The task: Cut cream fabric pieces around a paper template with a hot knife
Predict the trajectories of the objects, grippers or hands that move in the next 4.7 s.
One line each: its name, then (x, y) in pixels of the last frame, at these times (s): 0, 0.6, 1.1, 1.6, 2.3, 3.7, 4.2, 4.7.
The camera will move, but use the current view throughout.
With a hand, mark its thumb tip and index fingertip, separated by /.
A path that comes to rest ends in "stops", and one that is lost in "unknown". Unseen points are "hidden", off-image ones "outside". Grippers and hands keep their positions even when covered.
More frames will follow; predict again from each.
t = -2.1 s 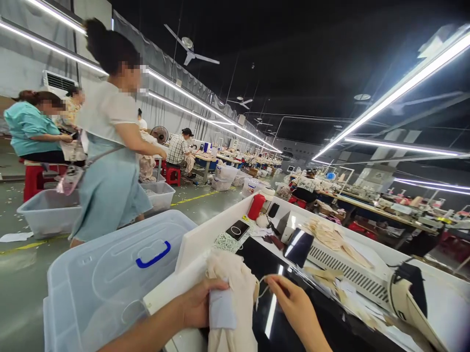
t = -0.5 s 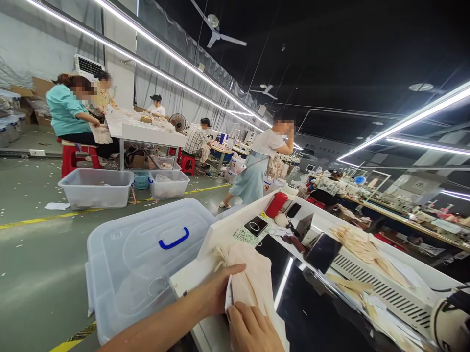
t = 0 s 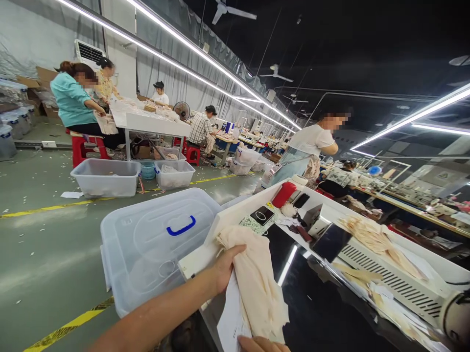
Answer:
stack of cream fabric pieces: (256, 277) (248, 279) (254, 273) (255, 269) (249, 278) (246, 277) (254, 272) (249, 262)
white paper label slip: (271, 290) (315, 301) (311, 242) (269, 227) stops
left hand: (246, 246)/(254, 253) (246, 247)/(254, 251) (247, 258)/(256, 261) (246, 270)/(260, 264) (246, 277)/(264, 267) (258, 284)/(266, 274) (261, 260)/(264, 262) unknown

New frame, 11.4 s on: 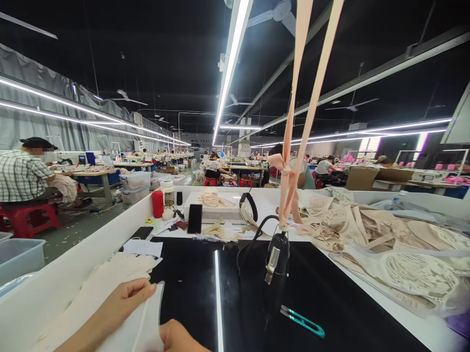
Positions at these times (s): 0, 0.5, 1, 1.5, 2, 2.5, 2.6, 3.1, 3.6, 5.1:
white template with fabric piece: (141, 325) (172, 318) (177, 315) (169, 324) (164, 329) (168, 326) (172, 320) (176, 318) (176, 335) (177, 330)
left hand: (159, 283)/(137, 302) outside/(171, 347) outside/(180, 347) outside/(149, 350) outside/(179, 350) outside/(190, 332) outside/(190, 333) outside/(191, 332) outside outside
right hand: outside (193, 291)/(181, 294) (209, 284)/(194, 281) (202, 303)/(186, 316) (199, 305)/(185, 316) (199, 308)/(185, 328) (203, 317)/(188, 334) (218, 339)/(195, 351) outside unknown

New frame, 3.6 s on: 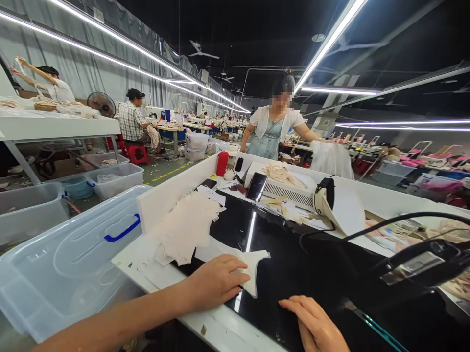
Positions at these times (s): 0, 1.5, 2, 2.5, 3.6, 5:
black electric hot knife: (408, 276) (408, 276) (380, 275) (351, 274) (321, 258) (329, 259)
left hand: (241, 288)/(250, 281) (250, 284)/(253, 291) (248, 281)/(250, 287) (242, 276)/(244, 280) (247, 285)/(253, 291) (251, 283)/(255, 283)

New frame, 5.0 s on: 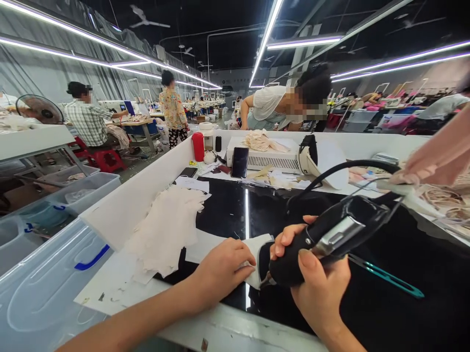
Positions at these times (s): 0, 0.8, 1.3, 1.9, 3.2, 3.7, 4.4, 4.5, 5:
left hand: (251, 269)/(255, 269) (262, 275)/(263, 278) (261, 279)/(261, 278) (260, 279)/(262, 286) (252, 280)/(256, 288) (254, 280)/(257, 287) (255, 281)/(258, 286) (255, 282)/(258, 286) (259, 281)/(256, 283)
right hand: (295, 244)/(306, 222) (307, 248)/(313, 222) (302, 245)/(313, 222) (302, 245)/(314, 223) (305, 239)/(316, 218) (304, 244)/(315, 223) stops

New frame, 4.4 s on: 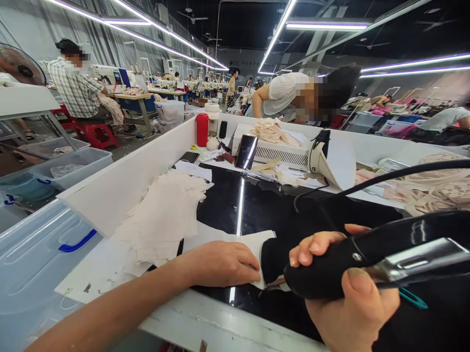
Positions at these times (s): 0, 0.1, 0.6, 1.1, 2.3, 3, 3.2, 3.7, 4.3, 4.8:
black electric hot knife: (376, 257) (376, 256) (375, 259) (378, 255) (374, 255) (371, 253) (371, 253) (369, 252) (371, 253) (367, 252)
left hand: (255, 278)/(257, 282) (255, 279)/(257, 283) (260, 278)/(256, 279) (257, 276)/(255, 277) (256, 274)/(255, 276) (253, 270)/(255, 277) (252, 270)/(256, 278) (252, 274)/(257, 281) (251, 275)/(256, 279) (253, 278)/(258, 282)
right hand: (342, 257)/(346, 229) (341, 257)/(346, 229) (337, 257)/(344, 231) (340, 255)/(349, 229) (336, 254)/(343, 227) (335, 254)/(342, 227) stops

